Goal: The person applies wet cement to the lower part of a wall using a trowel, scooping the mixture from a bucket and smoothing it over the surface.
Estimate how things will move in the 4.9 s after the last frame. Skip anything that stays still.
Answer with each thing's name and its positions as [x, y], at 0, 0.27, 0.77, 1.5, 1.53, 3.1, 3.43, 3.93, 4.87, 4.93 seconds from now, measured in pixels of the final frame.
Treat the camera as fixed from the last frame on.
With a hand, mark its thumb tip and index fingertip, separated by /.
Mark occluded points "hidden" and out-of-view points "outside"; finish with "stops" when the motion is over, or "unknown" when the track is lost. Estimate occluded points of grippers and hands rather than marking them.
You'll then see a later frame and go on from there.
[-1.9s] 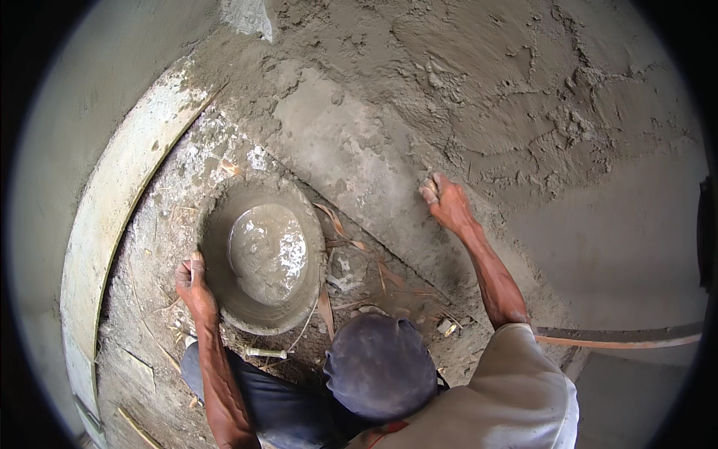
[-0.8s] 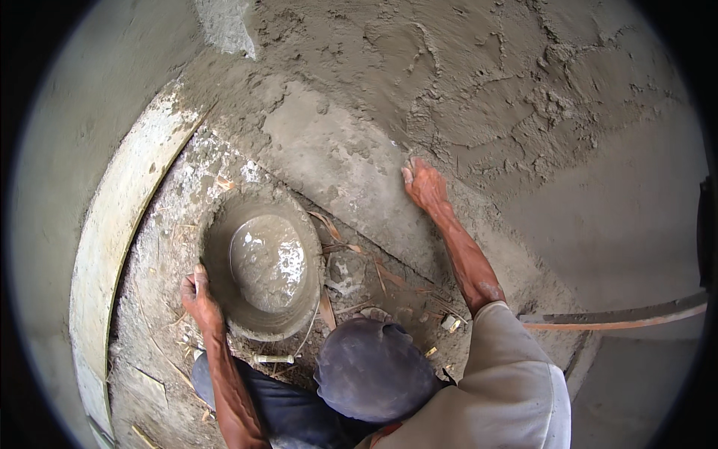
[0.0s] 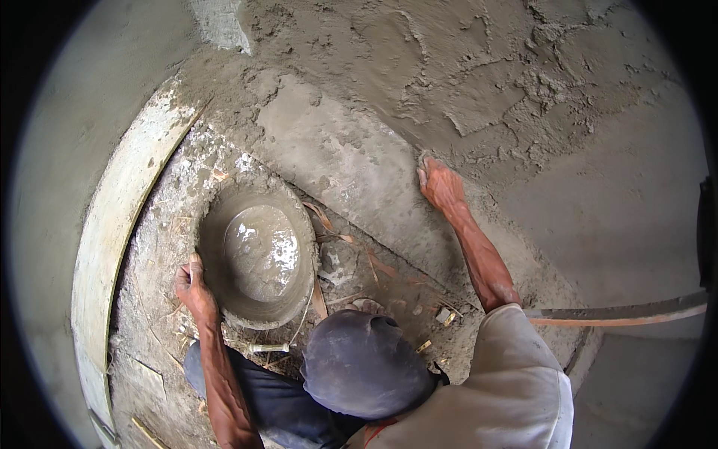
cement-coated bucket: [256, 250] [257, 254] [277, 260] [251, 258] [248, 254] [232, 263] [229, 266] [240, 267] [167, 263] [169, 265]
wooden-handled trowel: [422, 155] [476, 101] [313, 222] [287, 283] [281, 280] [356, 43] [355, 50] [401, 19] [302, 250] [269, 246]
left hand: [191, 256]/[199, 271] [197, 258]/[205, 271] [240, 246]/[237, 266] [203, 247]/[207, 265] [195, 248]/[200, 266] [172, 264]/[178, 277] [172, 262]/[178, 277] [196, 264]/[191, 279] [152, 257]/[148, 271] [151, 259]/[149, 273]
right hand: [427, 168]/[435, 161] [472, 121]/[481, 118] [336, 233]/[337, 222] [308, 295]/[310, 276] [304, 292]/[306, 273] [359, 64]/[367, 59] [358, 74]/[368, 67] [407, 36]/[415, 32] [326, 290]/[337, 271] [288, 271]/[297, 252]

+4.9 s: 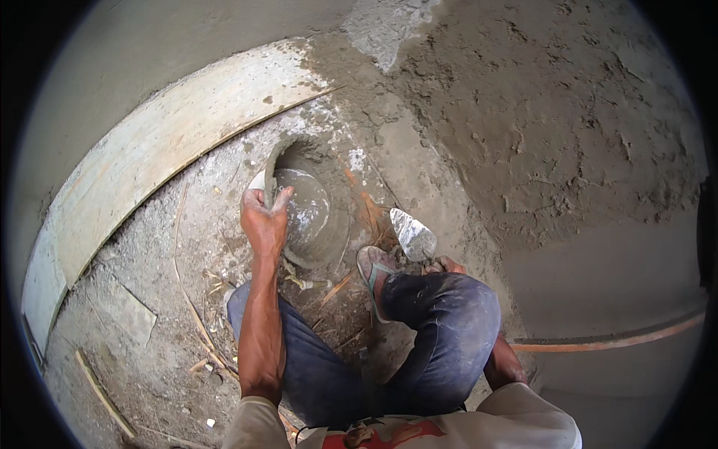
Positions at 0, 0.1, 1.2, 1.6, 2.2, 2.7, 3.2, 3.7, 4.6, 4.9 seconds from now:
cement-coated bucket: [305, 204] [307, 206] [315, 197] [289, 199] [301, 195] [299, 197] [309, 193] [330, 194] [314, 189] [298, 199]
wooden-handled trowel: [420, 245] [395, 233] [322, 230] [395, 160] [434, 150] [425, 121] [500, 100] [322, 186] [331, 213] [336, 159]
left hand: [289, 189]/[268, 199] [287, 190]/[267, 201] [275, 182]/[270, 206] [237, 194]/[242, 212] [259, 186]/[258, 208] [256, 191]/[255, 214] [267, 185]/[267, 209] [302, 183]/[294, 202] [271, 180]/[271, 203] [251, 194]/[254, 215]
right hand: [433, 275]/[437, 266] [411, 255]/[414, 245] [339, 239]/[336, 230] [404, 156]/[401, 164] [436, 163]/[429, 168] [427, 137]/[428, 138] [487, 110]/[488, 114] [339, 196]/[338, 188] [356, 222]/[354, 213] [367, 171]/[364, 176]

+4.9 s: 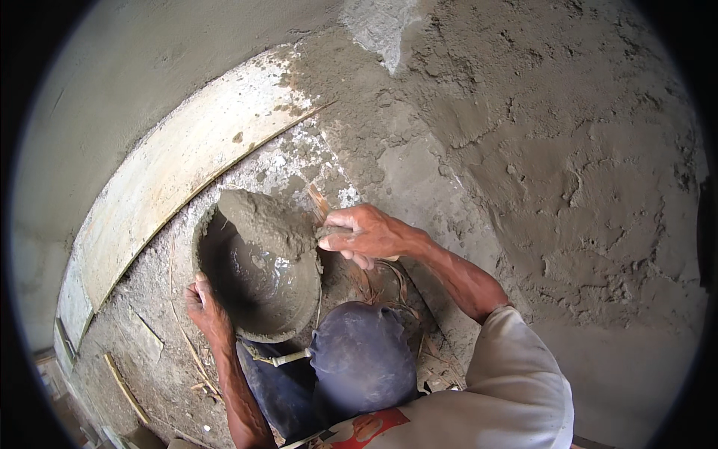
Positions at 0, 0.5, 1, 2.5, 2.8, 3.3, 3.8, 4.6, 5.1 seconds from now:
cement-coated bucket: [257, 269] [258, 268] [269, 273] [258, 267] [257, 268] [260, 266] [260, 265] [259, 267] [276, 263]
wooden-handled trowel: [289, 228] [439, 110] [279, 248] [469, 124] [417, 150] [412, 96] [476, 104] [475, 128] [359, 223]
left hand: [198, 275]/[209, 291] [204, 277]/[214, 294] [229, 272]/[232, 292] [202, 279]/[213, 293] [201, 284]/[213, 293] [206, 281]/[216, 290] [207, 282]/[215, 286] [204, 282]/[218, 291] [230, 266]/[233, 284]
right hand: [328, 245]/[335, 243] [444, 138]/[445, 147] [304, 256]/[302, 249] [474, 131]/[464, 142] [421, 158]/[407, 160] [409, 120]/[416, 117] [469, 126]/[472, 122] [470, 151]/[470, 152] [385, 247]/[394, 234]

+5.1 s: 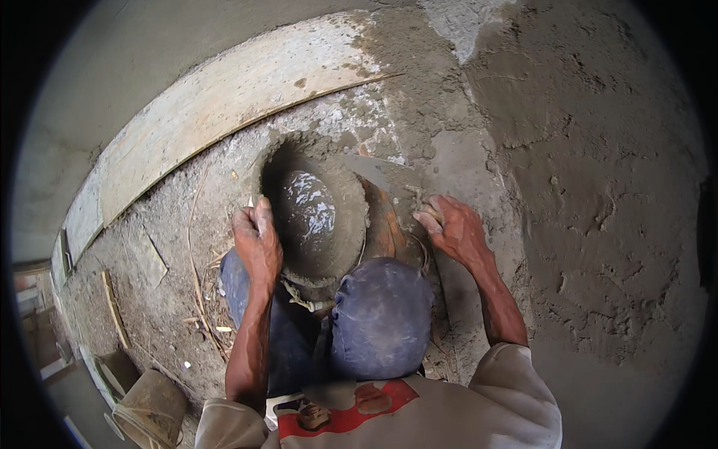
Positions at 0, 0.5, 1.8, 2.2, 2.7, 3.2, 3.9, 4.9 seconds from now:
cement-coated bucket: [310, 209] [305, 222] [286, 214] [295, 208] [293, 206] [292, 208] [297, 213] [307, 204]
wooden-handled trowel: [402, 187] [322, 231] [551, 54] [498, 74] [545, 28] [502, 75] [637, 166] [337, 206]
left hand: [263, 202]/[260, 221] [271, 212]/[266, 228] [229, 218]/[236, 236] [238, 216]/[242, 236] [239, 215]/[244, 234] [239, 215]/[242, 234] [241, 211]/[248, 226] [271, 210]/[263, 216]
right hand: [422, 216]/[432, 207] [348, 243]/[352, 232] [550, 65]/[543, 73] [490, 98]/[500, 98] [534, 50]/[541, 55] [494, 98]/[506, 97] [600, 180]/[598, 179] [339, 242]/[344, 232]

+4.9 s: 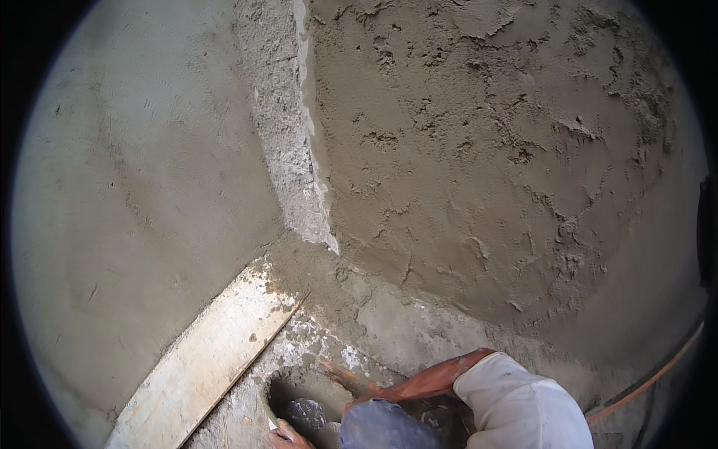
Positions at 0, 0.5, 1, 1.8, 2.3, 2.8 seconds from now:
cement-coated bucket: [307, 409] [298, 419] [304, 420] [286, 402] [298, 428] [291, 440]
wooden-handled trowel: [331, 402] [307, 401] [469, 205] [305, 400] [289, 403] [274, 402]
left hand: [286, 422]/[285, 430] [264, 436]/[266, 438] [265, 434]/[277, 439] [265, 447]/[265, 446] [255, 446]/outside outside
right hand: [350, 423]/[350, 416] [341, 405]/[338, 391] [468, 216]/[465, 229] [319, 407]/[312, 392] outside/[339, 433] [362, 446]/[355, 442]

